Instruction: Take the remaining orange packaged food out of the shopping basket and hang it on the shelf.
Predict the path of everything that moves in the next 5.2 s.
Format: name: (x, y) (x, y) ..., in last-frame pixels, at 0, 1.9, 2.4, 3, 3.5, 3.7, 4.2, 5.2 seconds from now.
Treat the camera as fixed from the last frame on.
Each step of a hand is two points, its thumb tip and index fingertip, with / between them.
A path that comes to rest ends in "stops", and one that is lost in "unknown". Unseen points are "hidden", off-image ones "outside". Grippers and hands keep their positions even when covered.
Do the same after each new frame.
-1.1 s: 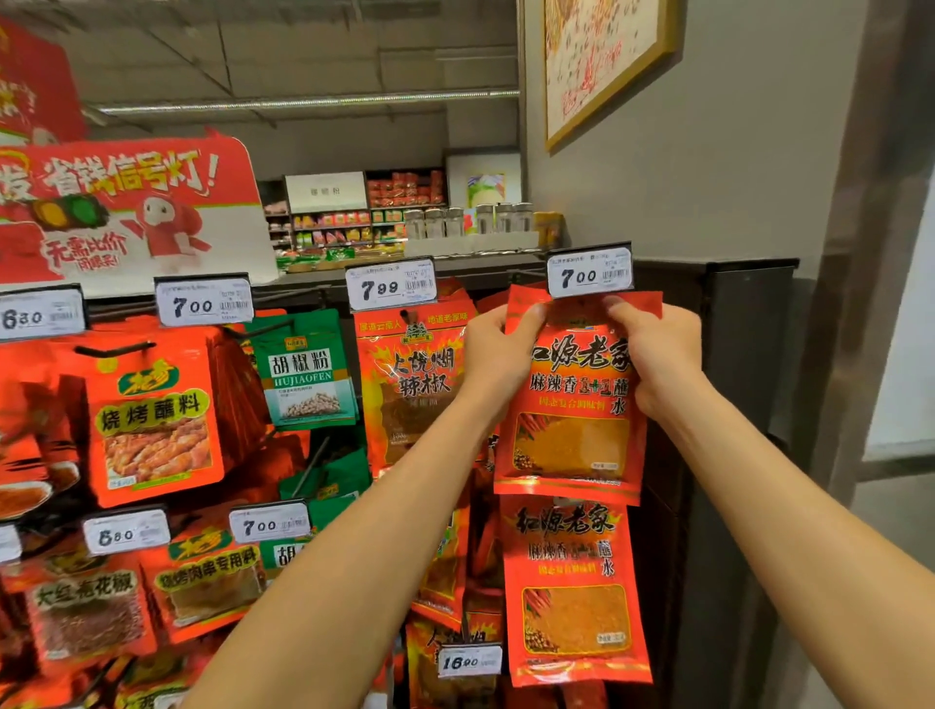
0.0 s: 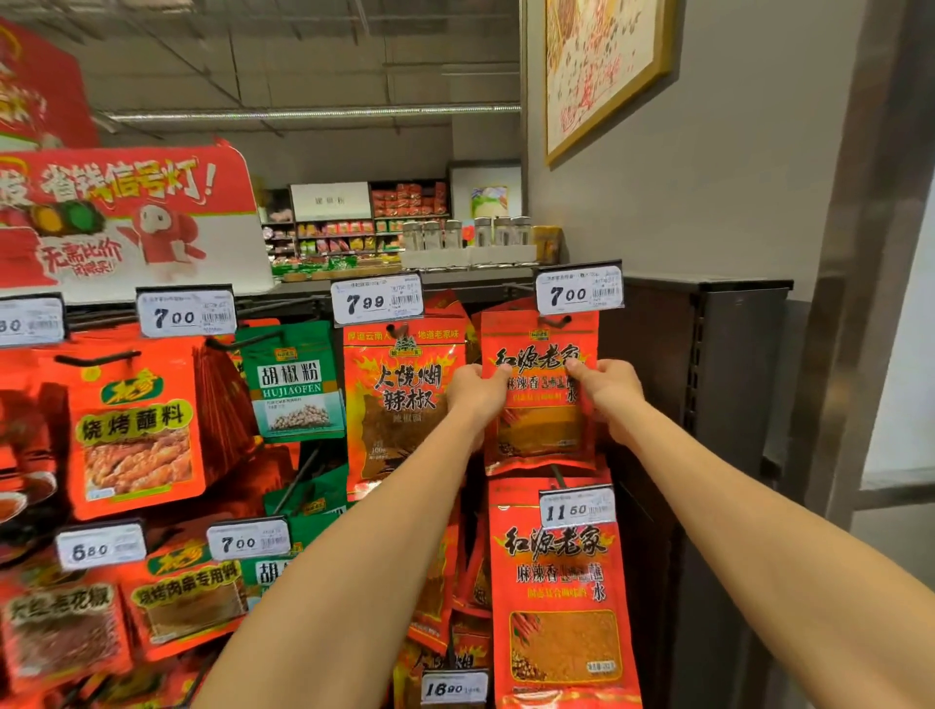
right hand: (569, 356)/(572, 378) outside outside outside outside outside outside outside

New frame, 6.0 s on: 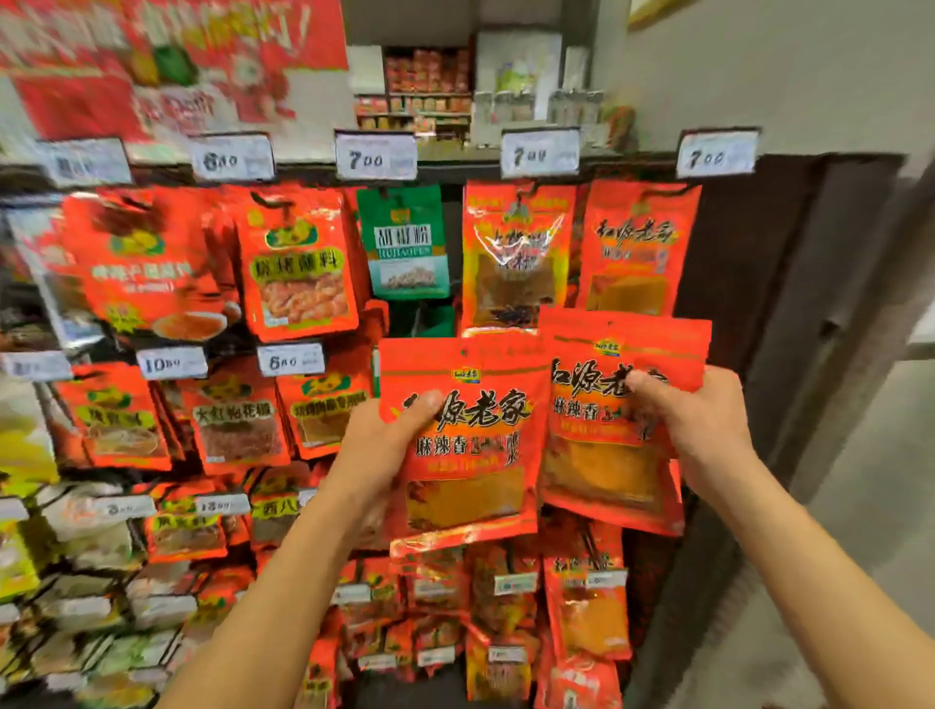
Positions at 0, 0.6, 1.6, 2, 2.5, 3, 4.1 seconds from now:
orange seasoning packet: (463, 441) (586, 341) (618, 313) (631, 296) (669, 281) (662, 283) (647, 261)
orange seasoning packet: (618, 418) (700, 289) (706, 282) (711, 282) hidden hidden hidden
left hand: (446, 404)/(450, 400) (584, 290)/(580, 291) (611, 248)/(607, 258) (626, 225)/(614, 239) (649, 193)/(655, 220) (643, 231)/(612, 236) (597, 276)/(601, 277)
right hand: (624, 376)/(626, 377) (697, 227)/(700, 230) (702, 197)/(701, 216) (714, 204)/(722, 208) (724, 197)/(715, 220) (716, 220)/(726, 230) (707, 264)/(696, 269)

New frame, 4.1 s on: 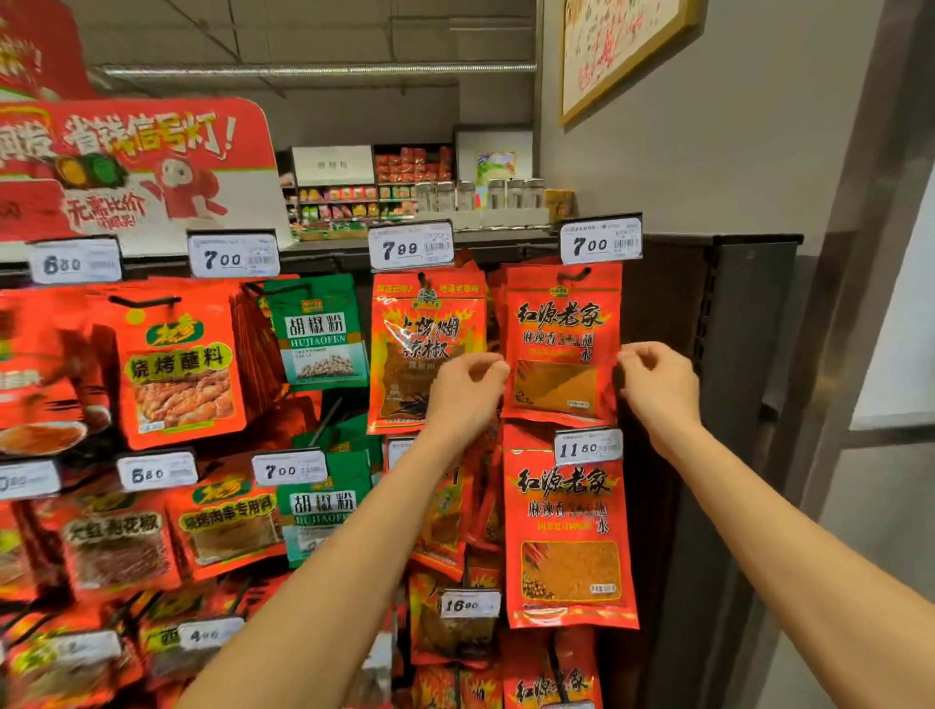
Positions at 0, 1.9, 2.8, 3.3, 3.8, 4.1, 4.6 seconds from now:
orange seasoning packet: hidden outside outside outside outside outside (412, 708)
left hand: (501, 366)/(507, 366) outside outside outside outside outside (224, 701)/(247, 692)
right hand: (624, 348)/(613, 352) outside outside outside outside outside (394, 651)/(382, 651)

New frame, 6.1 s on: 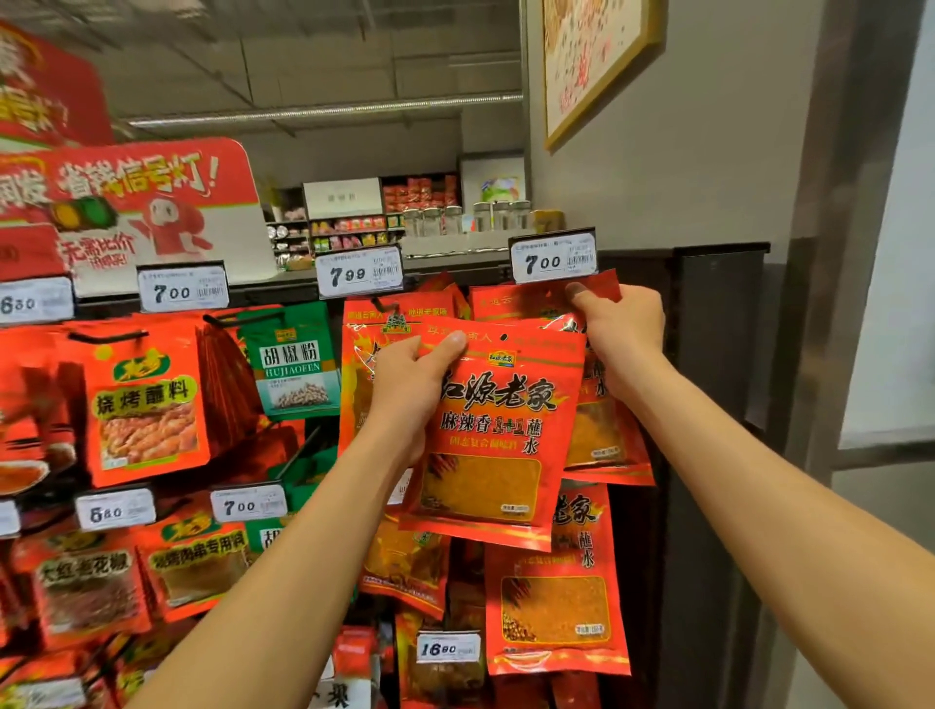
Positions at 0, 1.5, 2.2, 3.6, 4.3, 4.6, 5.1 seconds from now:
orange seasoning packet: (494, 433) (500, 432) (546, 385) (526, 361) (510, 363) (510, 363) hidden
orange seasoning packet: (592, 383) (591, 390) (623, 441) hidden hidden hidden hidden
left hand: (463, 337)/(462, 353) (476, 337)/(474, 351) (519, 286)/(515, 310) (483, 342)/(479, 355) (399, 428)/(411, 436) (267, 639)/(283, 650) outside
right hand: (569, 283)/(568, 303) (558, 285)/(562, 306) (572, 283)/(580, 293) (549, 321)/(555, 343) (570, 420)/(553, 436) (465, 643)/(451, 670) outside

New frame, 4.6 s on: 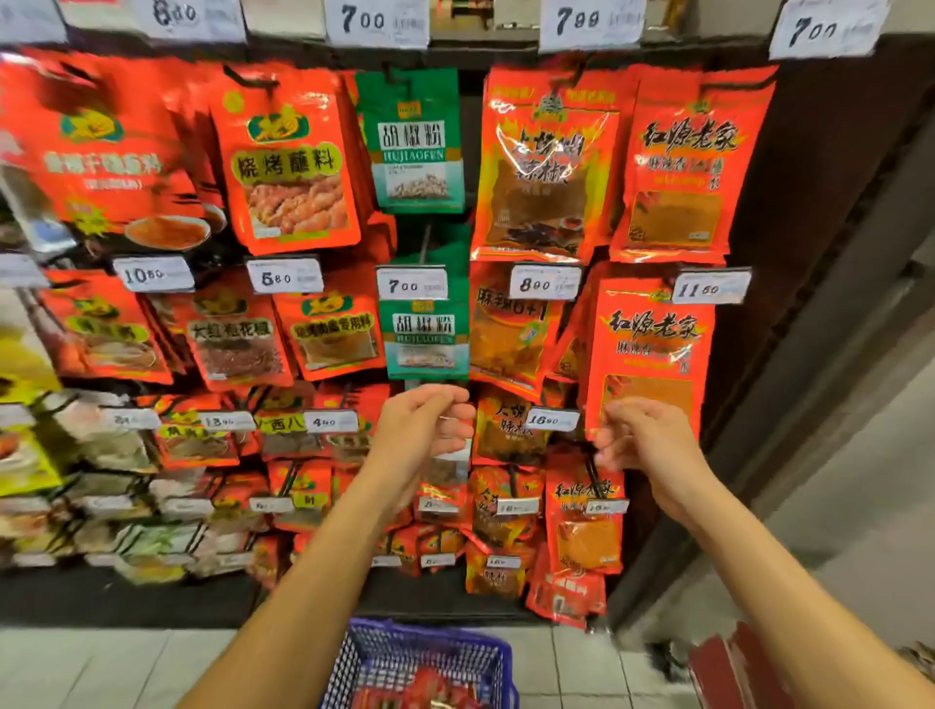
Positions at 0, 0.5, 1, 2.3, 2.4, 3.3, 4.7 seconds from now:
orange seasoning packet: hidden outside outside outside outside outside (585, 295)
orange seasoning packet: hidden outside outside outside outside (406, 685) (737, 243)
left hand: (449, 394)/(467, 403) (342, 607)/(352, 602) outside outside outside (352, 702)/(351, 694) (575, 233)/(573, 231)
right hand: (609, 412)/(601, 428) (496, 580)/(487, 588) outside outside/(437, 700) outside/(438, 702) (397, 668)/(381, 668) (821, 136)/(810, 144)

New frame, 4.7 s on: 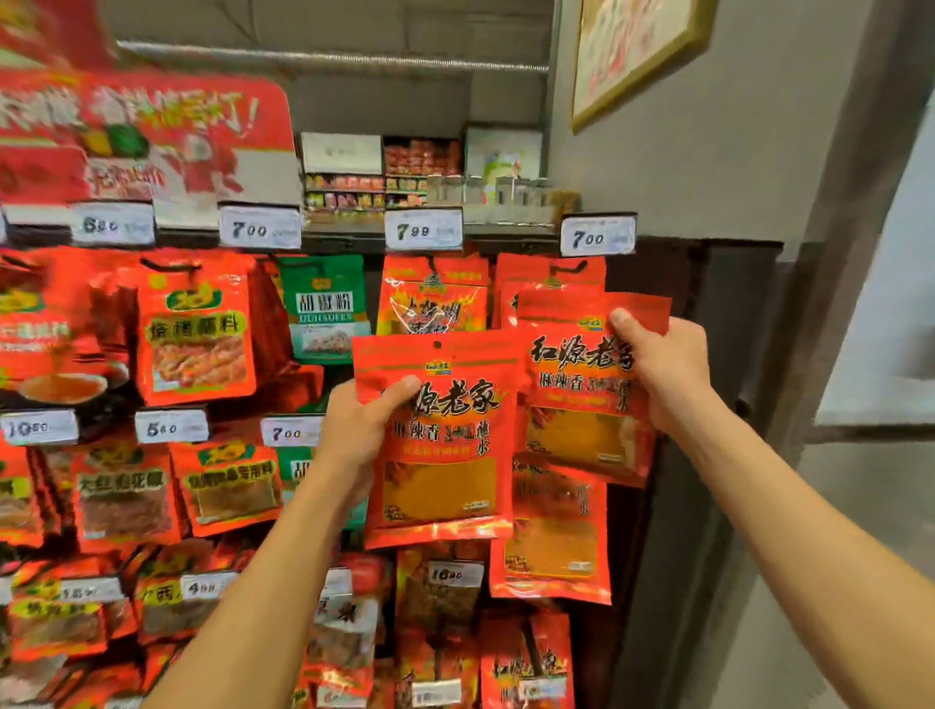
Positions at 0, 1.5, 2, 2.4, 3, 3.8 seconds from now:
orange seasoning packet: (440, 437) (529, 374) (560, 358) (571, 356) (565, 357) (549, 335)
orange seasoning packet: (589, 387) (610, 357) hidden hidden hidden hidden
left hand: (420, 383)/(420, 381) (522, 303)/(524, 313) (551, 286)/(552, 301) (563, 261)/(562, 287) (533, 320)/(528, 340) (519, 311)/(500, 328)
right hand: (611, 307)/(608, 312) (593, 258)/(597, 283) (650, 265)/(636, 279) (626, 265)/(625, 296) (613, 306)/(609, 319) (585, 293)/(583, 315)

